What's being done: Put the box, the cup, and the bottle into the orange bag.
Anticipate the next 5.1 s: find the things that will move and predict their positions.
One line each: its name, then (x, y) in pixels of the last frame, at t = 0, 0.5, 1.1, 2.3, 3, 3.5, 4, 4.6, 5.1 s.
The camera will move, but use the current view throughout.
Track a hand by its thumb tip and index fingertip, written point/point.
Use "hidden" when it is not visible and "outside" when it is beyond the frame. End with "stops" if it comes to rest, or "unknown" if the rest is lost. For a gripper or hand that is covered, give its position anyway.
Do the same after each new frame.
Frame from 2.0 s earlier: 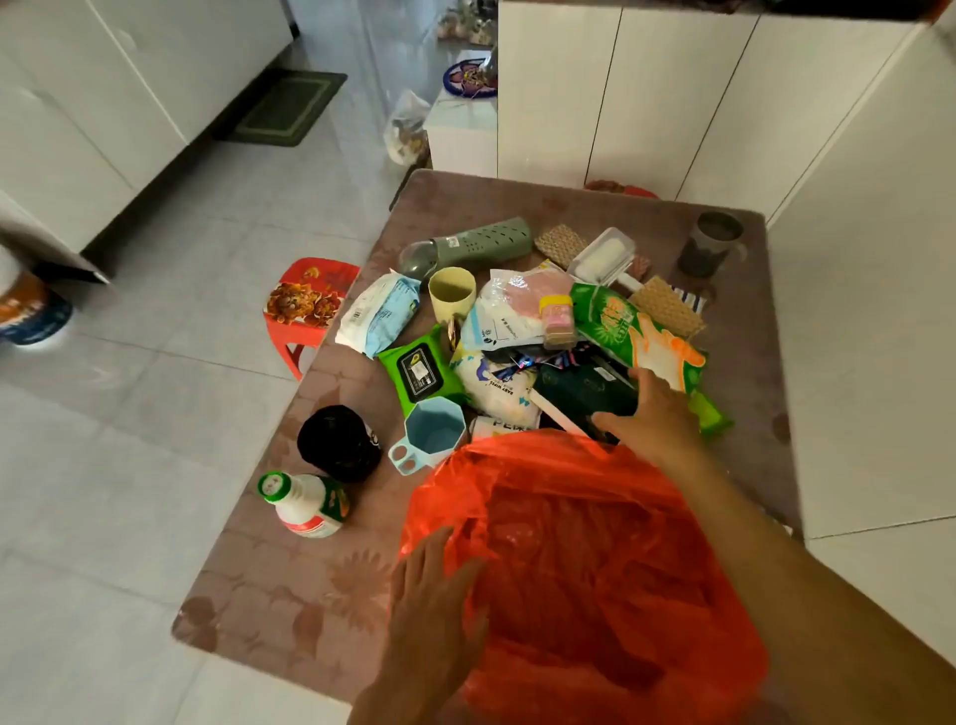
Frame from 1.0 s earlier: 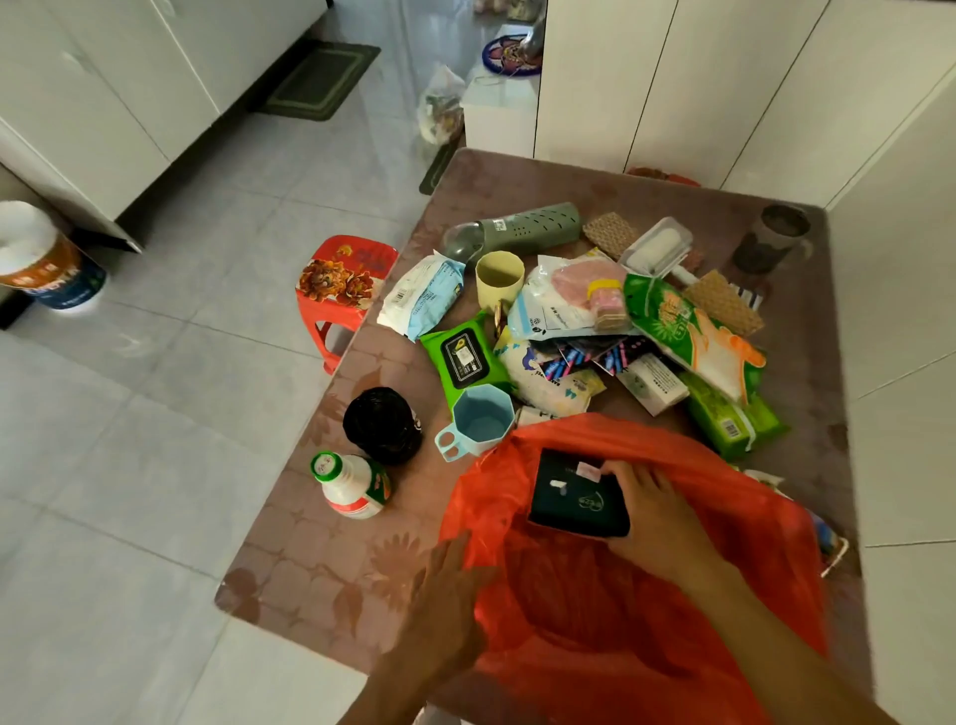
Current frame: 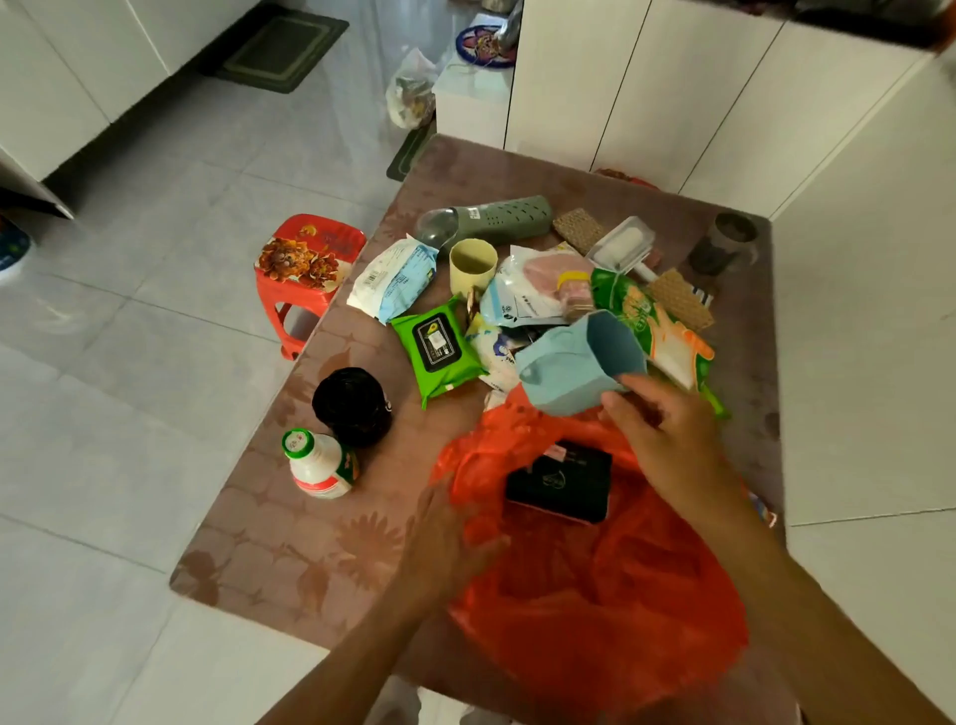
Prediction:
orange plastic bag: (590, 561) (579, 564) (554, 554) (581, 586) (550, 523) (515, 528) (541, 533) (540, 522) (546, 537)
light blue cup: (580, 363) (489, 511) (455, 479) hidden (437, 445) stops
white bottle with green cap: (320, 463) (320, 463) (320, 463) (550, 567) (502, 505) (504, 516) stops
black roll with label: (353, 405) (353, 405) (353, 405) (353, 405) (353, 405) (365, 404) (382, 514) (634, 544) (626, 502)
white printed pouch: (762, 511) (762, 511) (762, 511) (762, 511) (762, 511) (762, 511) (762, 511) (762, 511) (730, 499)
left hand: (510, 538)/(491, 499) (421, 529)/(412, 486) (409, 514)/(414, 480) (521, 550)/(506, 514) (366, 441)/(384, 449) (377, 428)/(358, 371) (406, 596)/(349, 479) (632, 560)/(621, 510) (630, 586)/(626, 529)
right hand: (605, 396)/(601, 374) (513, 518)/(509, 519) (481, 493)/(469, 461) (552, 679)/(567, 558) (509, 541)/(539, 494) (556, 543)/(562, 538) (613, 593)/(610, 571) (780, 564)/(764, 563) (731, 522)/(753, 503)

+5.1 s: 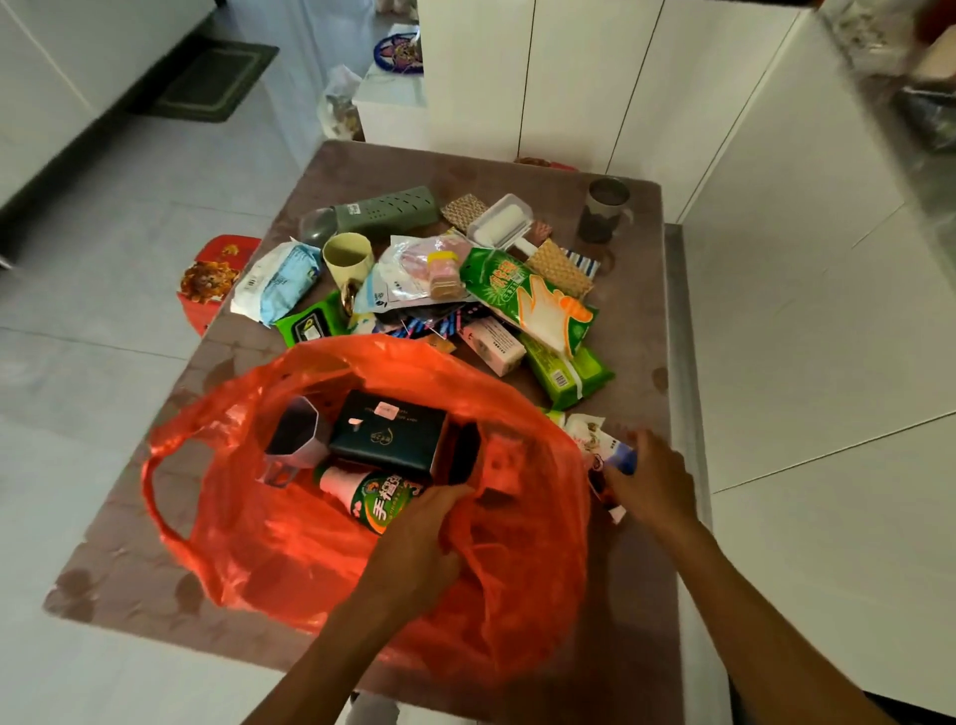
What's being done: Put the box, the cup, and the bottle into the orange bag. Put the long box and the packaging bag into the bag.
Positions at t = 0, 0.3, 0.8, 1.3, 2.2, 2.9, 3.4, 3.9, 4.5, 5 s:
orange plastic bag: (388, 508) (393, 514) (396, 495) (396, 495) (404, 504) (407, 513) (402, 511) (348, 539) (346, 539) (368, 517)
white printed pouch: (600, 453) (614, 468) (435, 454) (483, 528) (467, 532) stops
long white and green box: hidden hidden hidden hidden hidden hidden (380, 515) (357, 563) (365, 573) (365, 573)
left hand: (464, 544)/(467, 491) (437, 549)/(439, 512) (387, 567)/(414, 524) (354, 568)/(380, 517) (431, 594)/(446, 567) (401, 591)/(416, 559) (304, 632)/(316, 621) (277, 614)/(294, 604) (166, 513)/(143, 462) (289, 434)/(287, 431)
right hand: (596, 475)/(620, 453) (608, 454)/(618, 468) (431, 470)/(425, 446) (491, 527)/(481, 497) (546, 432)/(547, 409) unknown

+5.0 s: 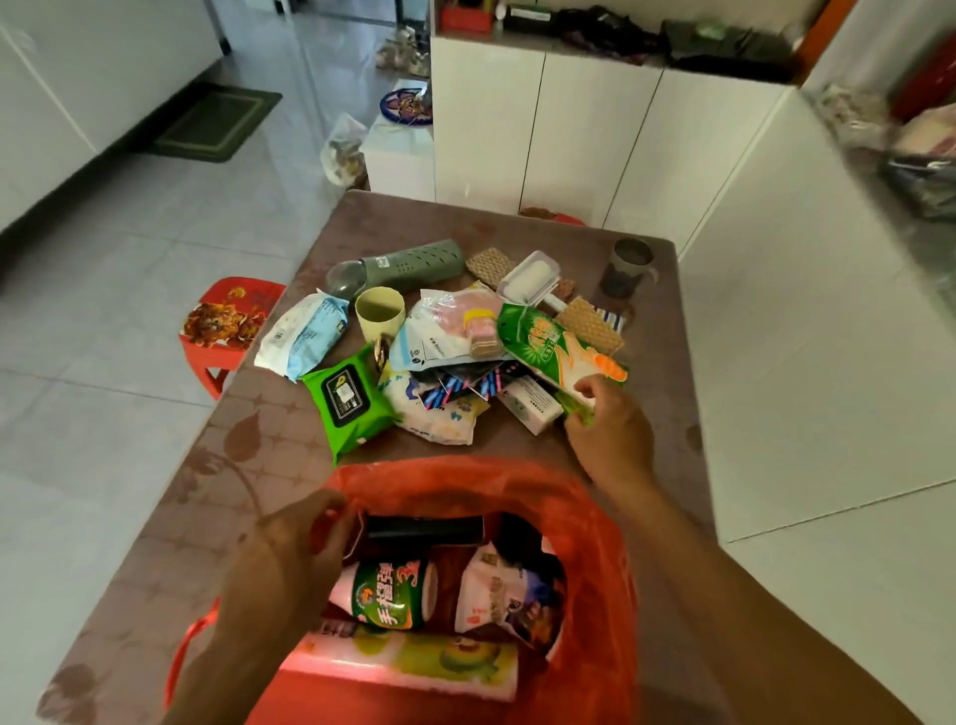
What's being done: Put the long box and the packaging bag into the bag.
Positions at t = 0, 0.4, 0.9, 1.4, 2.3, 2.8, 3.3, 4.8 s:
orange plastic bag: (433, 605) (447, 618) (447, 635) (443, 642) (457, 611) (432, 605) (421, 607) (399, 651)
green pack of gloves: (559, 353) (555, 349) (411, 590) (448, 589) (461, 597) stops
green tissue pack: (601, 428) (601, 428) (601, 428) (601, 428) (608, 421) (400, 515) hidden (434, 505)
green wipes pack with black lid: (347, 399) (347, 399) (347, 399) (347, 399) (347, 399) (347, 399) (347, 399) (360, 587)
left hand: (354, 517)/(352, 513) (385, 537)/(343, 512) (283, 533)/(299, 547) (354, 540)/(351, 488) (361, 543)/(383, 461) (280, 495)/(297, 470) (317, 540)/(315, 517) (229, 599)/(242, 558)
right hand: (573, 408)/(577, 379) (571, 382)/(579, 378) (504, 645)/(481, 596) (529, 547)/(515, 526) (591, 461)/(610, 397) (408, 559)/(413, 469) (374, 439)/(370, 415) (419, 562)/(424, 570)

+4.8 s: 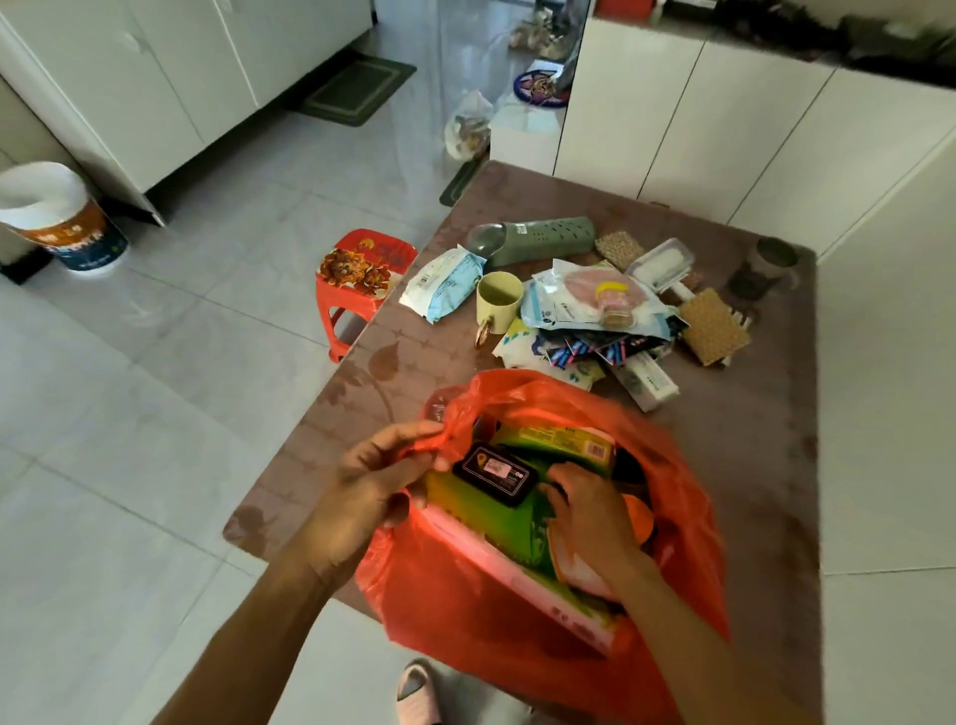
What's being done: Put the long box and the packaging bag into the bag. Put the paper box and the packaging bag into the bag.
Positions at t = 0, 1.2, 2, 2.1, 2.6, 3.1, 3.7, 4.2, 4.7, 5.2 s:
orange plastic bag: (545, 538) (581, 501) (576, 519) (590, 522) (588, 471) (599, 506) (568, 525) (582, 488) (587, 496) (579, 520)
green wipes pack with black lid: (493, 493) (481, 533) stops
small bottle with yellow cap: (614, 303) (628, 378) (677, 536) (684, 557) (684, 557) (684, 557) (684, 557) (684, 557) (684, 557) hidden
white packet with pink mask: (596, 292) (596, 292) (596, 292) (596, 292) (589, 299) (659, 268) (576, 525) (655, 546) stops
blue and white packet: (550, 308) (550, 308) (550, 308) (550, 308) (550, 308) (550, 308) (550, 308) (597, 306) (620, 263) (519, 509)
left hand: (429, 459)/(442, 431) (489, 405)/(504, 430) (527, 444)/(521, 450) (530, 433)/(521, 440) (521, 401)/(517, 413) (505, 391)/(510, 420) (452, 411)/(487, 426) (466, 392)/(492, 426) (462, 391)/(491, 432) (423, 348)/(492, 390)
right hand: (543, 487)/(548, 494) (617, 385)/(617, 360) (685, 496)/(681, 472) (681, 433)/(681, 402) (573, 341)/(579, 311) (685, 303)/(682, 280) (601, 490)/(613, 439) (603, 345)/(607, 309) (661, 285)/(652, 288) (535, 564)/(543, 529)

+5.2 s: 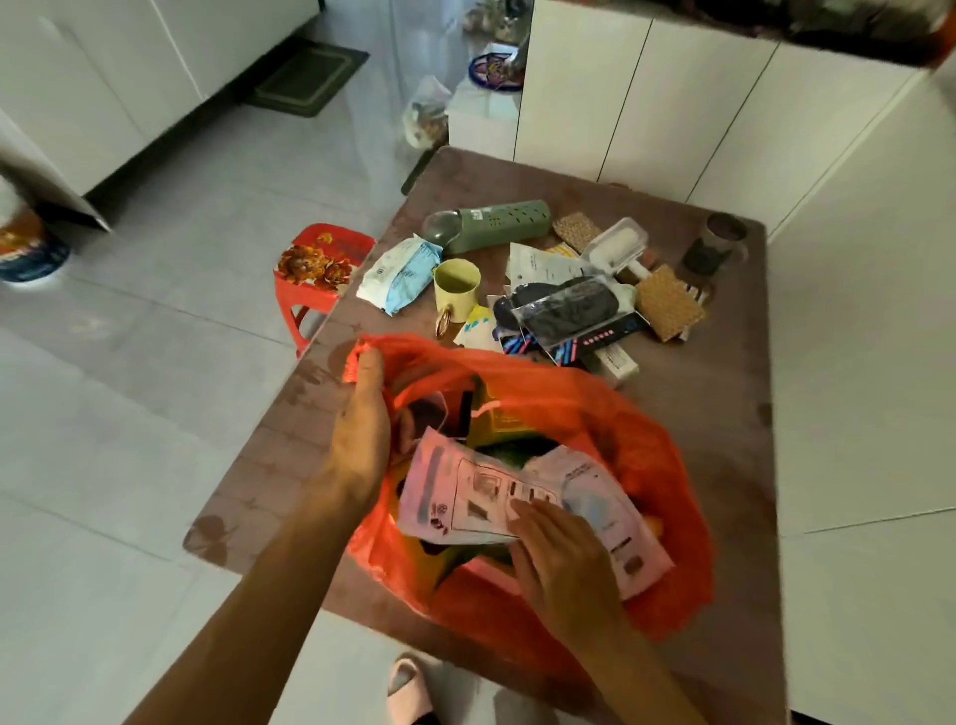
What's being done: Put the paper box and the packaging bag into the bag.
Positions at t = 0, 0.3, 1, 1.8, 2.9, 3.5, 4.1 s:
orange plastic bag: (530, 501) (522, 502) (530, 454) (528, 497) (536, 456) (541, 480) (518, 477)
blue and white packet: (478, 495) (498, 458) (513, 500) stops
packaged black eye mask: (572, 315) (572, 315) (570, 311) (494, 497) (516, 477) (516, 477) hidden
packaged black eye mask: hidden hidden (553, 283) (553, 283) (564, 297) (587, 285) (510, 468)
left hand: (362, 339)/(440, 377) (376, 348)/(430, 377) (423, 407)/(444, 397) (417, 371)/(445, 384) (449, 383)/(454, 386) (417, 355)/(444, 377) (391, 349)/(429, 359)
right hand: (497, 548)/(505, 513) (501, 508)/(506, 462) (573, 344)/(562, 313) (487, 577)/(480, 526) (554, 339)/(550, 297) (613, 301)/(604, 300) (513, 509)/(494, 456)

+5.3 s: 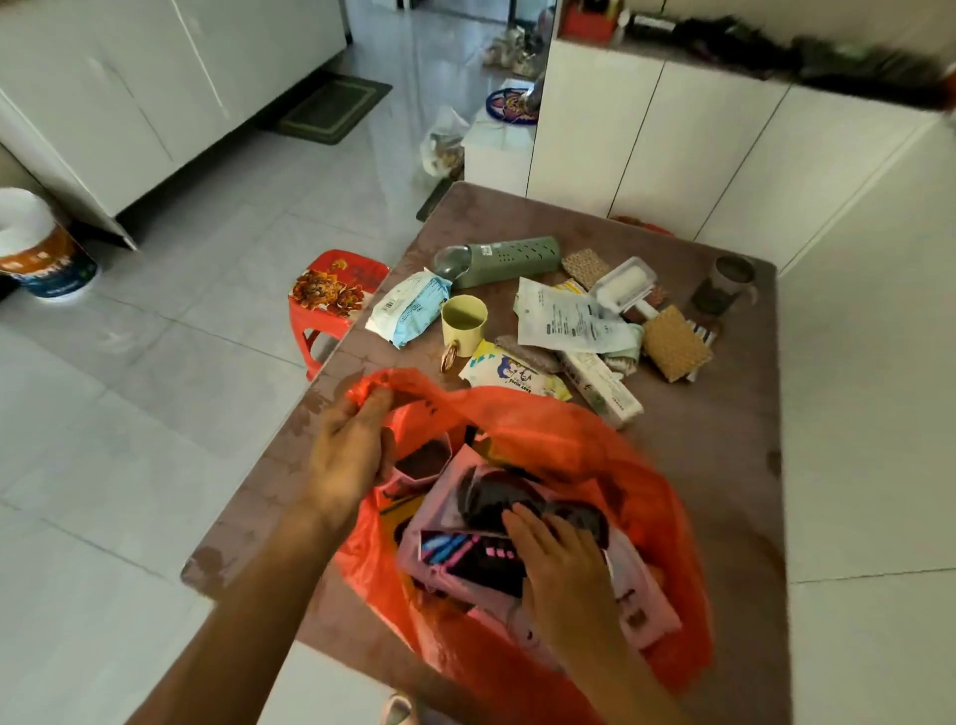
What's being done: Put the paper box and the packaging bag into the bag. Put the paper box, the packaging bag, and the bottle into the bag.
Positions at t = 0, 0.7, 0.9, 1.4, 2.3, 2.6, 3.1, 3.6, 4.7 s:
orange plastic bag: (523, 546) (482, 578) (508, 570) (532, 542) (523, 514) (553, 488) (540, 503) (548, 499) (528, 512)
packaged black eye mask: (515, 526) (487, 513) stops
purple scouring cloth: (527, 354) (527, 354) (527, 354) (527, 354) (527, 354) (518, 345) (559, 307) hidden hidden
white and yellow cartoon packet: (512, 375) (512, 375) (512, 375) (512, 375) (512, 375) (512, 375) (512, 375) (512, 375) (540, 478)
left hand: (383, 379)/(417, 398) (354, 417)/(342, 426) (398, 421)/(401, 432) (393, 399)/(392, 421) (473, 448)/(485, 413) (462, 454)/(472, 402) (450, 419)/(468, 366) (466, 421)/(472, 401) (462, 408)/(477, 381)
right hand: (530, 594)/(514, 527) (637, 592)/(680, 552) (668, 556)/(657, 562) (788, 512)/(794, 505) (613, 375)/(615, 383) (538, 361)/(539, 348) (581, 336)/(574, 333) (521, 344)/(521, 330) (533, 524)/(554, 454)

